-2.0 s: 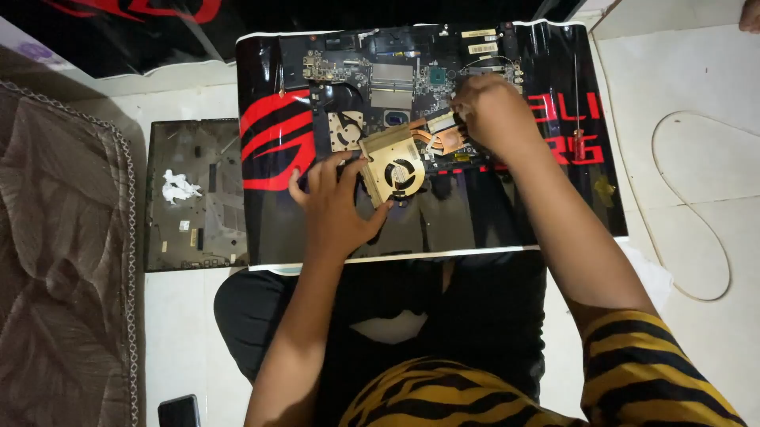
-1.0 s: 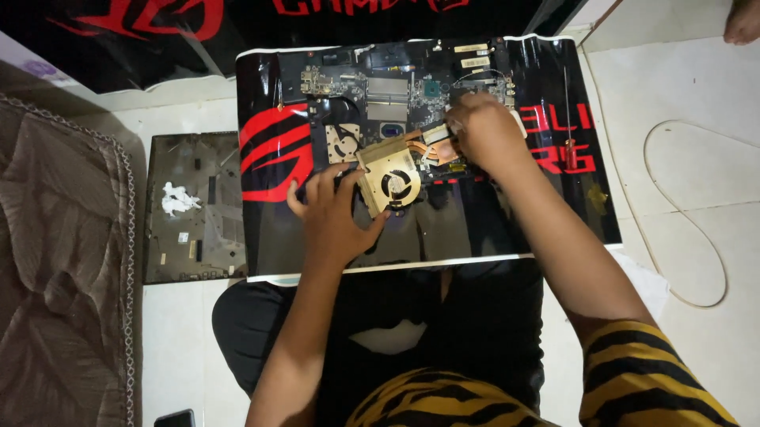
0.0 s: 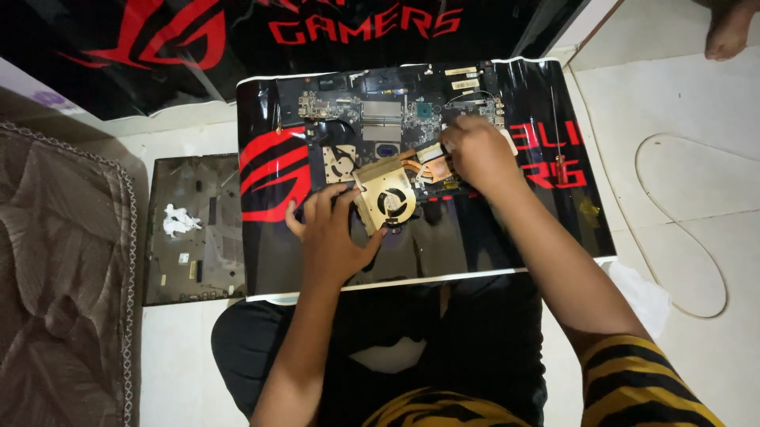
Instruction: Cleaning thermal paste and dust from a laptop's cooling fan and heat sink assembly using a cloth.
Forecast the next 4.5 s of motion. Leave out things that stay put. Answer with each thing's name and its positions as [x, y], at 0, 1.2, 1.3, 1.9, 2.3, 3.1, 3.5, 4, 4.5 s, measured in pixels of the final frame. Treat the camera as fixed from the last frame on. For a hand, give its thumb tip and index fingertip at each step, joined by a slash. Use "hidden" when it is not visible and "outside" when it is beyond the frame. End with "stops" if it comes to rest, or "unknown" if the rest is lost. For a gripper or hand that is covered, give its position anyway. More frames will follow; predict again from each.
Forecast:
small wad of white tissue: [443, 144] [397, 199] [398, 198] [394, 183] [433, 150] [433, 170] [431, 168] [425, 175] [424, 173]
right hand: [451, 147]/[446, 141] [408, 192]/[400, 191] [407, 190]/[401, 191] [405, 182]/[397, 178] [436, 157]/[429, 140] [440, 174]/[432, 166] [437, 167]/[436, 164] [437, 177]/[434, 180] [436, 177]/[434, 180]

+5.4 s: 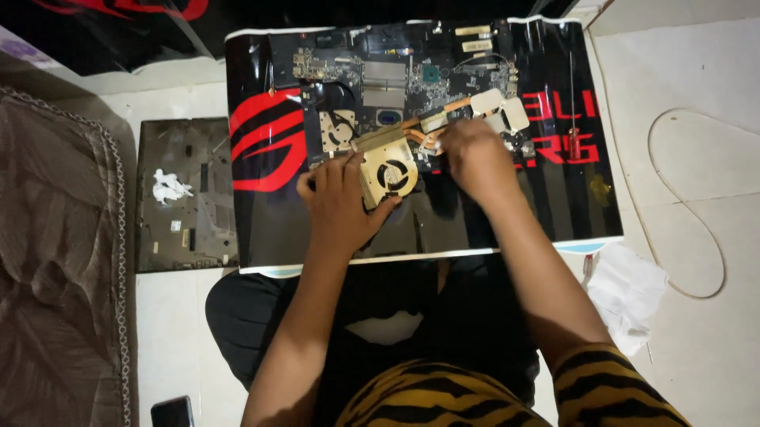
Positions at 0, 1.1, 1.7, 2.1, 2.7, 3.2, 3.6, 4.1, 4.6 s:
small wad of white tissue: [437, 142] [436, 145] [440, 143] [430, 148] stops
right hand: [449, 146]/[445, 147] [447, 150]/[439, 143] [452, 140]/[441, 138] [438, 146]/[431, 150] [433, 152]/[428, 151] [430, 155]/[422, 157] [435, 151]/[424, 153] stops

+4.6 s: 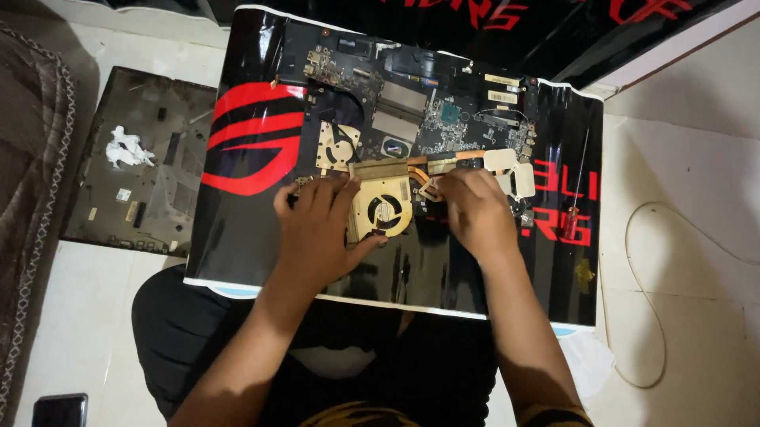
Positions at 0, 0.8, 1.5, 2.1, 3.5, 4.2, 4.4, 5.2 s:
right hand: [449, 184]/[436, 185] [446, 180]/[433, 177] [452, 178]/[442, 180] [448, 190]/[443, 175] [455, 192]/[450, 183] [461, 199]/[452, 190] [453, 200]/[447, 186] [448, 190]/[441, 188]

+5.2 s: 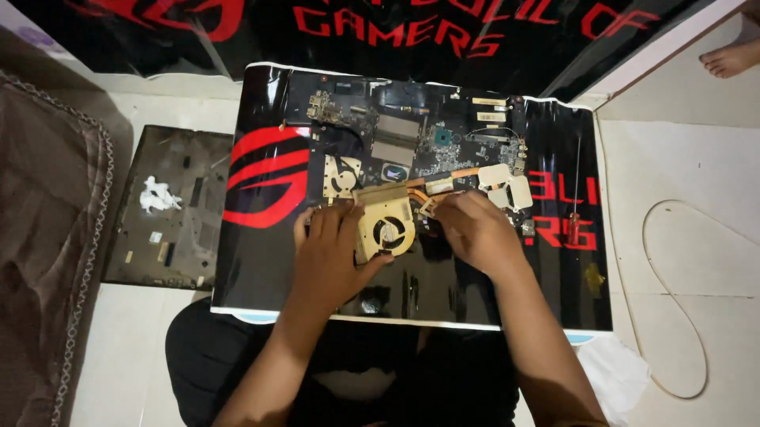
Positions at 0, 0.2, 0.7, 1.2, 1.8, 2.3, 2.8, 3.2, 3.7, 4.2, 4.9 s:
small wad of white tissue: [435, 205] [437, 204] [505, 208] [473, 188] [472, 187] [471, 190] [534, 199] [516, 193] [509, 200] [495, 190] [500, 218]
right hand: [445, 217]/[438, 216] [449, 210]/[440, 211] [499, 184]/[498, 185] [494, 170]/[498, 166] [495, 169]/[497, 163] [495, 169]/[498, 165] [539, 195]/[539, 187] [528, 190]/[526, 185] [531, 199]/[522, 194] [516, 179]/[515, 176] [517, 191]/[515, 187]

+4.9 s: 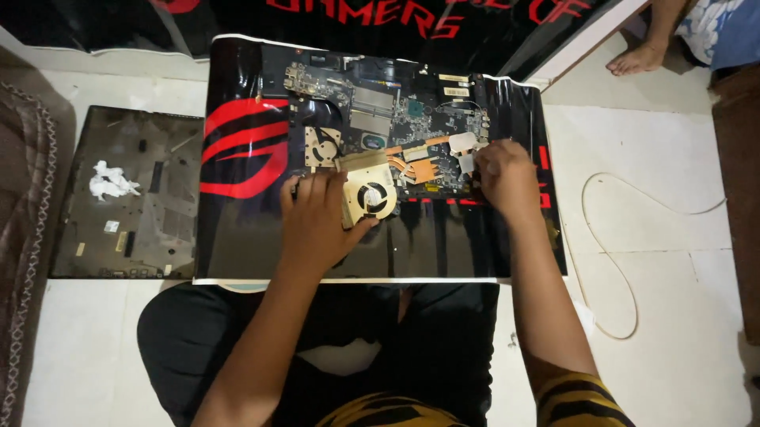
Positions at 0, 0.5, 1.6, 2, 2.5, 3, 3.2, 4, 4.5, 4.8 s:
laptop fan and copper heat sink assembly: [399, 164] [397, 162] [448, 196] [427, 165] [380, 107] [382, 82] [369, 91] [417, 126] [441, 144] [439, 146]
small wad of white tissue: [476, 170] [488, 183] [449, 240] [449, 240] [464, 213] [468, 219] [473, 220] [456, 229] [385, 201] [378, 216]
left hand: [375, 220]/[343, 172] [370, 224]/[343, 166] [335, 210]/[326, 160] [349, 192]/[337, 166] [309, 135]/[289, 105] [306, 99]/[289, 72] [301, 110]/[290, 101] [339, 153]/[322, 126] [373, 187]/[356, 166] [376, 190]/[358, 165]
right hand: [481, 162]/[479, 158] [478, 181]/[477, 163] [430, 198]/[434, 177] [427, 179]/[427, 158] [451, 208]/[464, 199] [448, 212]/[455, 211] [452, 212]/[461, 205] [434, 224]/[444, 211] [387, 180]/[376, 170] [396, 181]/[391, 181]

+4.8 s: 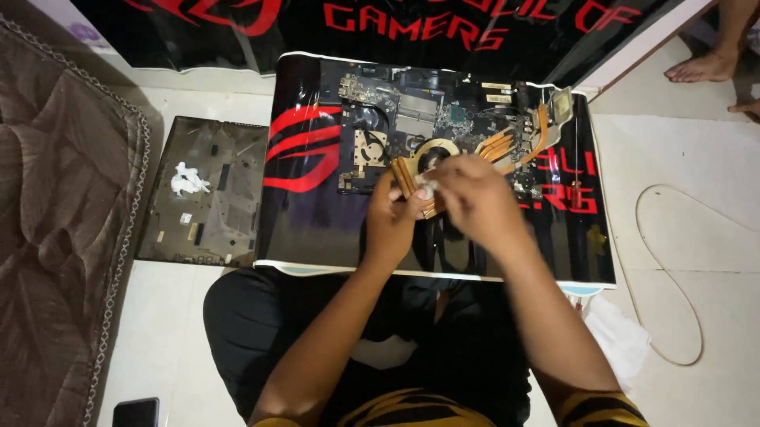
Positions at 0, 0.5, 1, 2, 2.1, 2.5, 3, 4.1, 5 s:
laptop fan and copper heat sink assembly: [482, 152] [456, 177] [482, 169] [480, 170] [481, 171] [476, 173] [458, 177] [422, 189] [454, 186]
small wad of white tissue: [425, 187] [428, 159] [504, 248] [539, 271] [536, 262] [488, 221] [445, 159] [374, 139] [452, 108]
left hand: [421, 192]/[404, 170] [421, 195]/[406, 174] [428, 192]/[410, 173] [417, 193]/[401, 173] [418, 193]/[402, 173] [418, 195]/[404, 175] [400, 201]/[388, 184] [400, 204]/[389, 185] [399, 211]/[389, 194]
right hand: [439, 183]/[435, 183] [460, 173]/[448, 164] [472, 234]/[466, 227] [484, 242]/[481, 232] [489, 242]/[485, 230] [473, 238]/[465, 229] [456, 205]/[453, 188] [421, 177]/[421, 174] [453, 179]/[445, 172]

